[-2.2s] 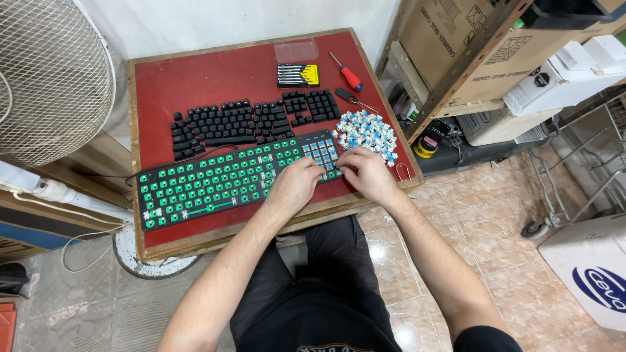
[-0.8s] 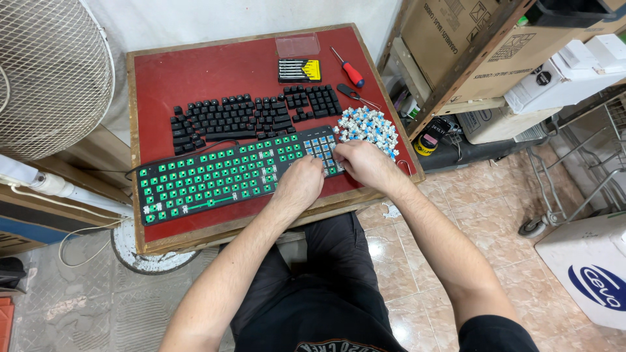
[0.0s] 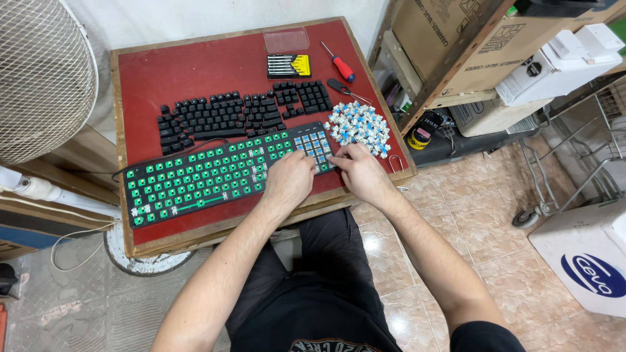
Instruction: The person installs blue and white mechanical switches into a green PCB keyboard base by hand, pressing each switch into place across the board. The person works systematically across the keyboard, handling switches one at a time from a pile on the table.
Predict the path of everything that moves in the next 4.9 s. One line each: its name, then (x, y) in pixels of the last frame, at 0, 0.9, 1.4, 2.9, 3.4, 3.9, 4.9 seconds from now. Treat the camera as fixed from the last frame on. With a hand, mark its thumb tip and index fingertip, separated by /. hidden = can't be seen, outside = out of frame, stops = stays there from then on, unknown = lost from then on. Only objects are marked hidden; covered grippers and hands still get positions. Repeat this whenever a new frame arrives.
right hand: (344, 168)/(332, 162) (334, 166)/(327, 163) (332, 168)/(325, 166) (333, 169)/(331, 153) (323, 170)/(328, 164) stops

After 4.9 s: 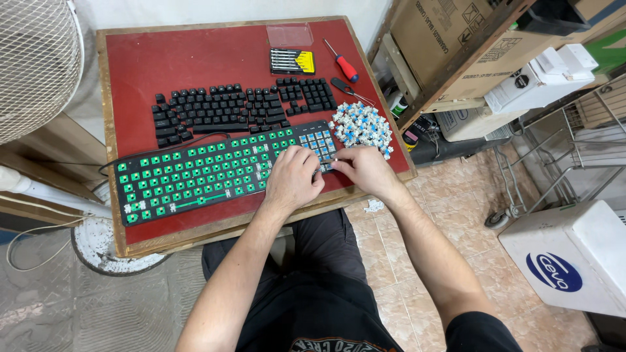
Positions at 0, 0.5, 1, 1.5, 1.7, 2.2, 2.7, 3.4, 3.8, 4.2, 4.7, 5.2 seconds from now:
blue and white switch: hidden hidden hidden hidden hidden hidden hidden (385, 156) (347, 160) (304, 161) (303, 170) hidden
left hand: (317, 173)/(314, 169) (319, 173)/(314, 169) (319, 172)/(315, 168) (319, 172)/(315, 168) (320, 172)/(319, 162) (319, 174)/(324, 167) (320, 173)/(326, 166) (319, 172)/(327, 163) (315, 164)/(318, 146) (298, 162)/(300, 154) (301, 175)/(304, 173) (306, 171)/(307, 171)
right hand: (332, 164)/(332, 160) (331, 161)/(333, 167) (324, 156)/(331, 161) (334, 158)/(341, 164) (335, 172)/(344, 169) (341, 171)/(345, 164) (373, 146)/(376, 145) (383, 162)/(395, 153) (346, 165)/(351, 157) (302, 168)/(305, 155) (315, 159)/(316, 157) (331, 155)/(331, 153)

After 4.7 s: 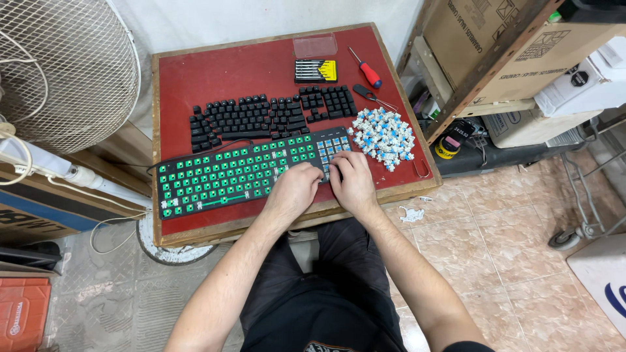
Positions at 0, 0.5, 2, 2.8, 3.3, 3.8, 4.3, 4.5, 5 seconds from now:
blue and white switch: hidden hidden (289, 177) (302, 183) stops
blue and white switch: hidden hidden (360, 159) (296, 184) (299, 184) (313, 184) stops
blue and white switch: hidden hidden hidden hidden hidden hidden hidden (389, 156) (313, 160)
blue and white switch: hidden hidden hidden hidden hidden hidden (397, 170) (394, 172) (345, 166)
left hand: (318, 180)/(321, 179) (323, 177)/(325, 177) (291, 179)/(295, 172) (307, 186)/(302, 183) (307, 185)/(301, 184) (310, 185)/(300, 181) (395, 167)/(393, 163) (385, 170)/(388, 165) (313, 166)/(315, 156)
right hand: (332, 165)/(332, 164) (347, 162)/(347, 160) (367, 161)/(368, 154) (312, 184)/(310, 177) (312, 182)/(313, 179) (359, 170)/(361, 160) (395, 175)/(399, 166) (396, 177)/(398, 169) (344, 168)/(341, 160)

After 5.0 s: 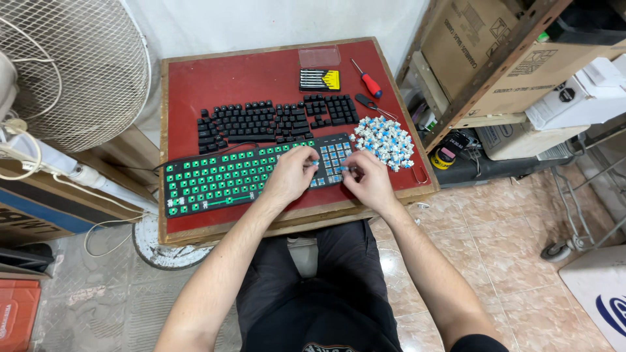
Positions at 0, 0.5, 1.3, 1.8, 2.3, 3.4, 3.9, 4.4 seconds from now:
blue and white switch: (315, 163) (310, 177) stops
blue and white switch: (345, 169) (324, 166) (322, 161) (314, 156) hidden hidden hidden hidden
blue and white switch: hidden hidden hidden hidden hidden (362, 135) (324, 143) (299, 163)
blue and white switch: hidden hidden hidden hidden hidden (376, 148) (343, 145) (305, 161)
left hand: (314, 169)/(317, 159) (310, 177)/(315, 176) (318, 164)/(320, 154) (309, 156)/(310, 157) (312, 159)/(308, 162) (360, 143)/(358, 141) (323, 145)/(328, 142) (296, 165)/(298, 161)
right hand: (345, 172)/(341, 163) (330, 168)/(323, 164) (324, 167)/(330, 162) (333, 161)/(333, 158) (334, 163)/(333, 161) (376, 152)/(376, 149) (347, 151)/(340, 141) (308, 162)/(306, 159)

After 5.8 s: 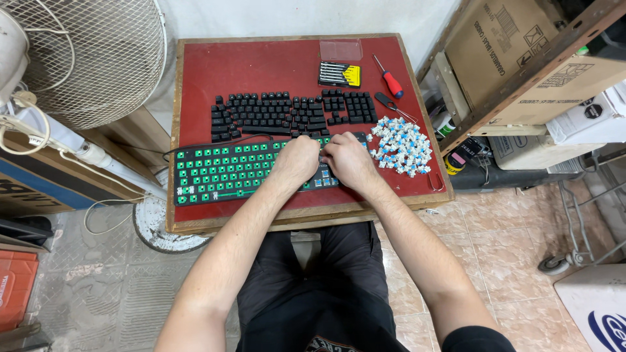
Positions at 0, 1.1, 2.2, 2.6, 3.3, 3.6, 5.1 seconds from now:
blue and white switch: hidden hidden (316, 137) (311, 147) (313, 150) hidden hidden
blue and white switch: hidden (396, 136) (346, 136) (330, 141) (328, 148) (327, 147) hidden
left hand: (312, 156)/(311, 157) (358, 139)/(352, 133) (316, 138)/(323, 131) (310, 148)/(313, 147) (307, 151)/(311, 153) (307, 149)/(313, 149) (384, 129)/(385, 128)
right hand: (324, 159)/(327, 157) (399, 141)/(395, 137) (346, 139)/(344, 129) (334, 143)/(327, 134) (328, 148)/(331, 147) (326, 147)/(329, 146) (397, 130)/(400, 121)

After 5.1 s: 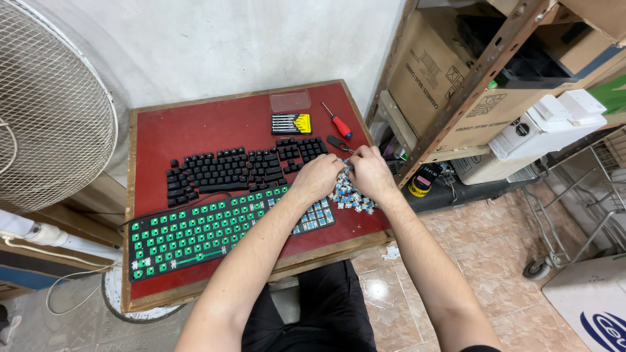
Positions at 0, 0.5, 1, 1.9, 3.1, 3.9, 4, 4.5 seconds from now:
blue and white switch: (343, 164) (288, 179) (271, 193) (267, 193) hidden hidden hidden hidden
blue and white switch: (350, 161) (310, 179) (277, 197) (273, 195) hidden hidden hidden hidden
blue and white switch: hidden hidden hidden hidden (328, 173) (281, 188) stops
left hand: (337, 174)/(338, 173) (288, 186)/(294, 175) (271, 192)/(273, 192) (264, 195)/(265, 196) (265, 193)/(269, 193) (279, 189)/(281, 181) (279, 188)/(282, 180) (279, 193)/(280, 193)
right hand: (351, 173)/(351, 164) (311, 183)/(307, 176) (279, 202)/(279, 200) (280, 202)/(277, 193) (331, 180)/(330, 173) (284, 193)/(279, 186) (288, 193)/(284, 183) (324, 180)/(324, 173)

